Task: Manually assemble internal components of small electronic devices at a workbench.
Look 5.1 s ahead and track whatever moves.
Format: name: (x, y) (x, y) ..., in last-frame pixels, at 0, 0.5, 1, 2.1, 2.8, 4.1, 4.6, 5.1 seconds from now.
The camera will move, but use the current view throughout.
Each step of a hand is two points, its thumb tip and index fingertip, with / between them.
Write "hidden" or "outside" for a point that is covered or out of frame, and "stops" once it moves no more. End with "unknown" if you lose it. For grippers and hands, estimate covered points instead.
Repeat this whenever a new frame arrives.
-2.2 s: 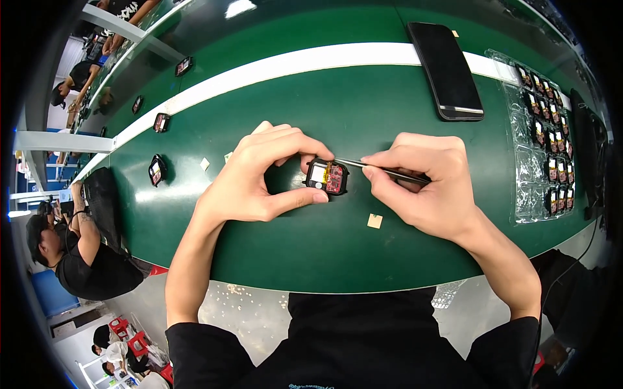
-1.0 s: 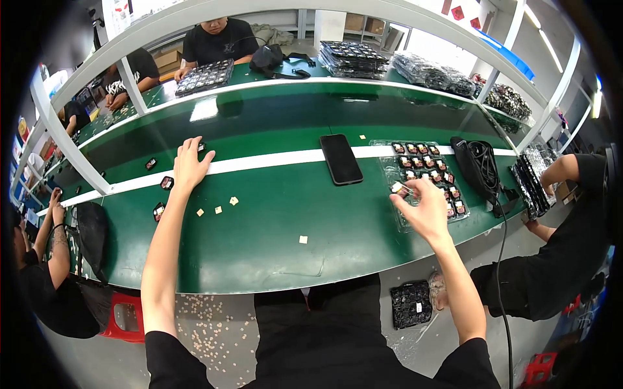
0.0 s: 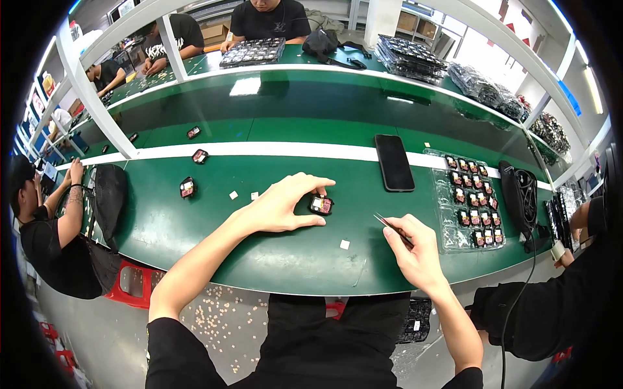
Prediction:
metal tweezers: (394, 230) (355, 211) (351, 218) (341, 216) (348, 219) (347, 222) (344, 216) (418, 215)
open black smartwatch case with red circuit board: (320, 205) (322, 206) (321, 211) (321, 209) (319, 215) (319, 216) (325, 215) (406, 210)
left hand: (321, 224)/(331, 181) (319, 225)/(323, 199) (319, 240)/(324, 212) (321, 232)/(317, 211) (309, 240)/(317, 212) (311, 239)/(319, 213) (311, 245)/(327, 204) (277, 167)/(280, 147)
right hand: (386, 231)/(386, 221) (351, 214)/(348, 206) (343, 220)/(339, 216) (344, 221)/(340, 210) (343, 221)/(340, 214) (345, 222)/(344, 220) (330, 236)/(334, 210) (398, 226)/(409, 203)

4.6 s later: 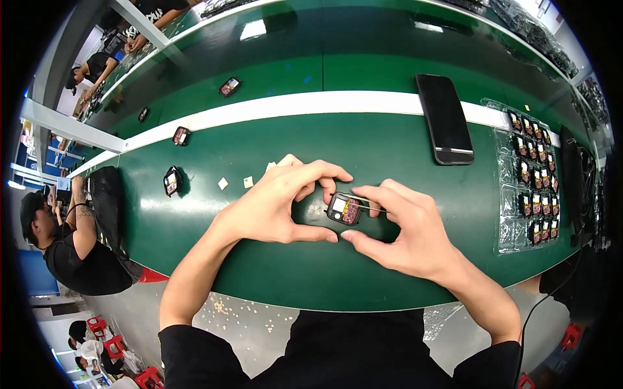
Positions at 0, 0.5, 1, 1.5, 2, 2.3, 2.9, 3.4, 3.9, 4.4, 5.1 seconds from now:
metal tweezers: (372, 204) (475, 207) (524, 231) (422, 188) (391, 199) (394, 213) (386, 209) stops
open black smartwatch case with red circuit board: (344, 208) (459, 205) (518, 226) (522, 230) stops
open black smartwatch case with red circuit board: (230, 87) (230, 87) (235, 82) (345, 199) (346, 197) (347, 200) (346, 200) (347, 197) (347, 197) (347, 197) (343, 201)
left hand: (328, 239)/(348, 184) (276, 132)/(276, 103) (239, 86)/(241, 66) (332, 215)/(354, 167) (341, 221)/(353, 180) (340, 230)/(350, 190) (336, 232)/(347, 186) (338, 229)/(342, 186) (338, 229)/(342, 187) (336, 229)/(342, 186) (331, 232)/(341, 187)
right hand: (352, 232)/(358, 195) (447, 220)/(465, 189) (509, 231)/(528, 217) (415, 198)/(405, 183) (387, 203)/(382, 188) (385, 212)/(384, 205) (381, 209)/(379, 201) stops

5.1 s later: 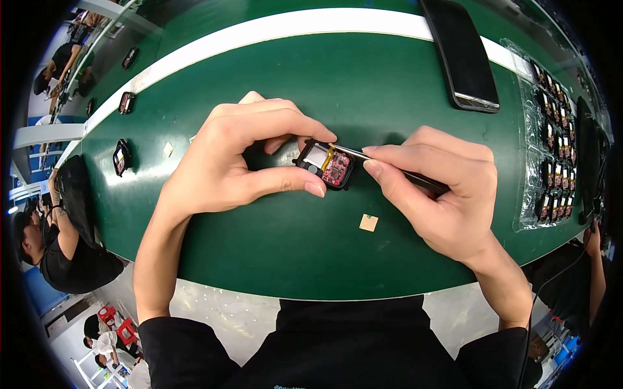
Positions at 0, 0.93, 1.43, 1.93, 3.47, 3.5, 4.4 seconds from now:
metal tweezers: (386, 165) (390, 171) (389, 173) hidden (397, 138) (419, 127) (533, 88)
open black smartwatch case with red circuit board: (325, 163) (327, 168) (326, 169) (328, 169) (377, 155) (398, 148) (522, 60)
open black smartwatch case with red circuit board: (129, 57) (129, 57) (129, 57) (129, 57) (129, 57) (129, 57) (314, 143)
left hand: (314, 200)/(324, 137) (316, 202)/(329, 147) (317, 202)/(327, 148) (318, 197)/(328, 148) (284, 155)/(301, 98) (279, 138)/(289, 86) (314, 158)/(344, 105)

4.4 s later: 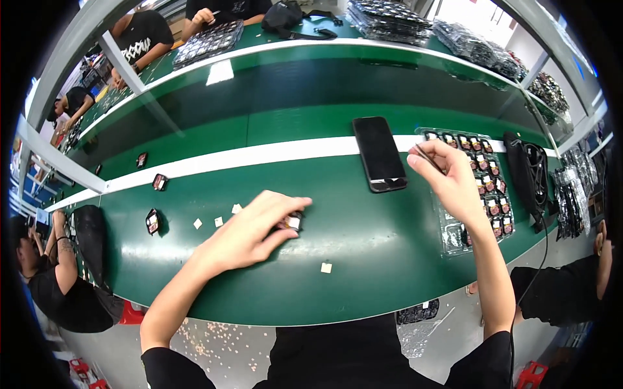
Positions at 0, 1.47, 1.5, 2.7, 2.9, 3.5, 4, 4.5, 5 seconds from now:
metal tweezers: (430, 159) (338, 238) (338, 237) (336, 240) (337, 242) (348, 240) (329, 244) (368, 217) (445, 163)
open black smartwatch case with red circuit board: (292, 222) (300, 235) (300, 234) (298, 240) (300, 242) (302, 246) (310, 246) (356, 222) (436, 163)
open black smartwatch case with red circuit board: (142, 159) (142, 159) (142, 159) (142, 159) (142, 159) (142, 159) (142, 159) (142, 159) (212, 145)
left hand: (293, 234)/(308, 202) (297, 260)/(303, 223) (297, 260)/(302, 223) (294, 261)/(301, 231) (294, 264)/(302, 234) (302, 268)/(309, 234) (301, 264)/(316, 227) (239, 174)/(231, 150) (219, 148)/(215, 126)
right hand: (410, 159)/(410, 155) (336, 240)/(332, 233) (336, 240)/(333, 232) (331, 241)/(326, 235) (331, 242)/(326, 236) (343, 244)/(338, 231) (319, 263)/(322, 234) (357, 230)/(370, 210) (433, 166)/(450, 167)

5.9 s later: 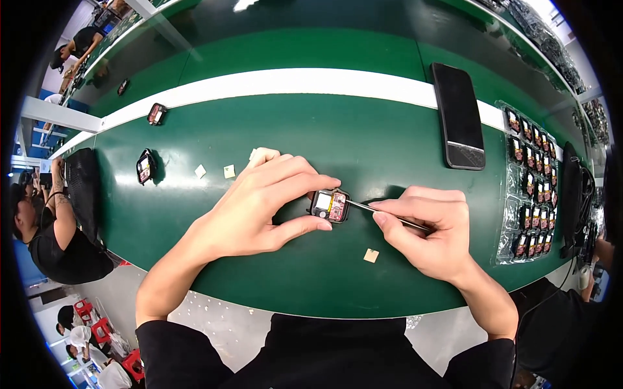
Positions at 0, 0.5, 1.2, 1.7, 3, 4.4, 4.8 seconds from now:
metal tweezers: (389, 216) (377, 210) (369, 209) (378, 211) (378, 207) (380, 211) (379, 212)
left hand: (319, 228)/(333, 185) (319, 235)/(332, 182) (320, 232)/(329, 179) (319, 229)/(328, 179) (321, 233)/(327, 182) (316, 241)/(325, 187) (320, 239)/(327, 190)
right hand: (380, 215)/(374, 206) (371, 210)/(366, 200) (365, 210)/(359, 199) (369, 211)/(365, 200) (373, 207)/(373, 207) (374, 210)/(371, 208) (374, 212)/(370, 212)

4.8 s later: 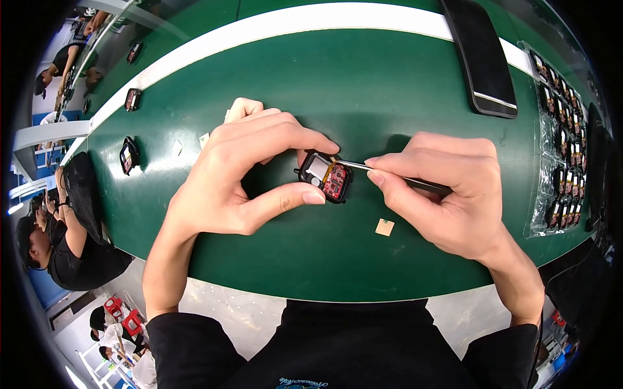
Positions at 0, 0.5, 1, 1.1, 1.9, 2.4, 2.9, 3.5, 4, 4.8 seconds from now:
metal tweezers: (391, 173) (392, 176) (391, 177) (390, 176) (400, 165) (375, 172) (492, 174) (552, 147) (527, 150) (425, 139)
open black smartwatch case with red circuit board: (325, 176) (328, 179) (325, 182) (324, 180) (330, 174) (344, 172) (463, 164) (540, 132) (553, 139) (553, 139)
open black smartwatch case with red circuit board: (134, 52) (134, 52) (134, 52) (134, 52) (134, 52) (134, 52) (134, 52) (134, 52) (182, 8) (320, 181)
left hand: (319, 212)/(323, 148) (316, 204)/(323, 155) (317, 209)/(317, 156) (317, 210)/(320, 158) (319, 199)/(326, 152) (332, 211)/(351, 129) unknown
right hand: (384, 173)/(380, 173) (383, 175)/(382, 173) (384, 178)/(373, 171) (382, 178)/(371, 170) (395, 172)/(395, 175) (355, 198)/(356, 151) (456, 192)/(483, 152) (534, 143)/(550, 139) (511, 149)/(518, 122) (416, 145)/(410, 124)

